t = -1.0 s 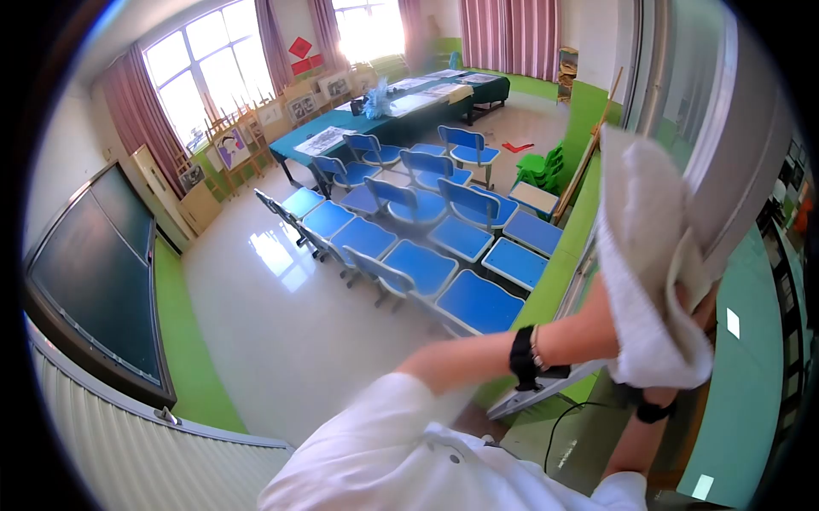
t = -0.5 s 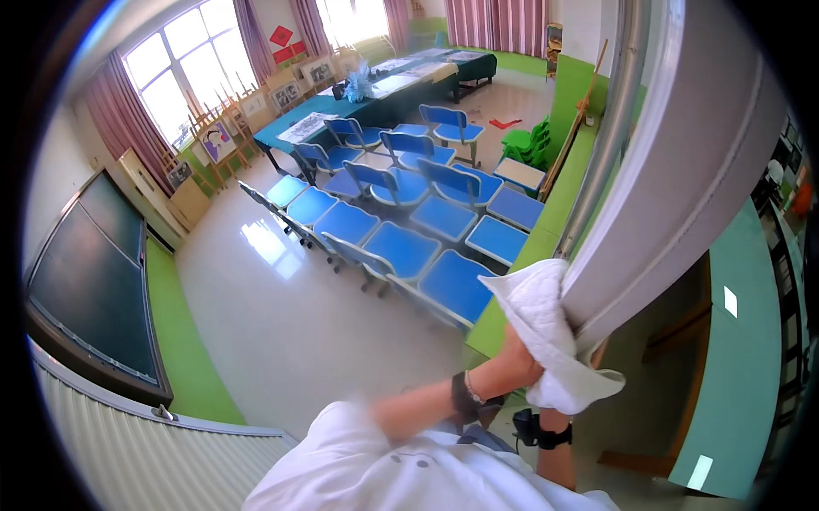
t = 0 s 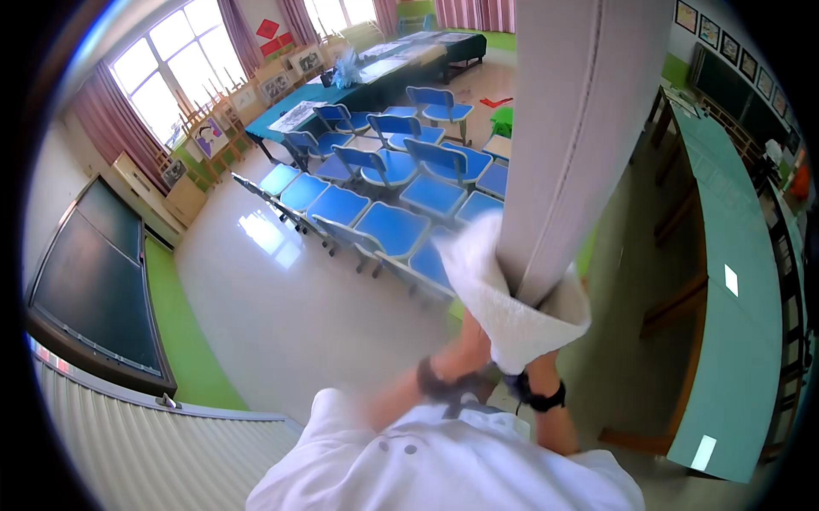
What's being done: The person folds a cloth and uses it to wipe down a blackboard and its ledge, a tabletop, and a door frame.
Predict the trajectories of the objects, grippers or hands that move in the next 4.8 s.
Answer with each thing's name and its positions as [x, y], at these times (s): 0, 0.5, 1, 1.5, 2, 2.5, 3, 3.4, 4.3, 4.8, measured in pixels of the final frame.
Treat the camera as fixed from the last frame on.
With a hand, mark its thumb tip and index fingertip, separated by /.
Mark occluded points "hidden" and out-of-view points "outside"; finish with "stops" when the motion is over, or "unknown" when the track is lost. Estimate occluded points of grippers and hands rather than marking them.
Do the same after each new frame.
white cloth: [512, 313] [508, 297] [426, 338] [219, 438] outside outside [217, 492] [156, 491] outside outside
left hand: [523, 314]/[520, 284] [516, 301]/[514, 273] [391, 344]/[381, 324] [215, 455]/[206, 454] outside outside [228, 500]/[223, 507] outside outside outside
right hand: [520, 320]/[545, 288] [506, 324]/[520, 302] [503, 323]/[527, 309] [238, 404]/[220, 389] [139, 485]/[131, 487] unknown

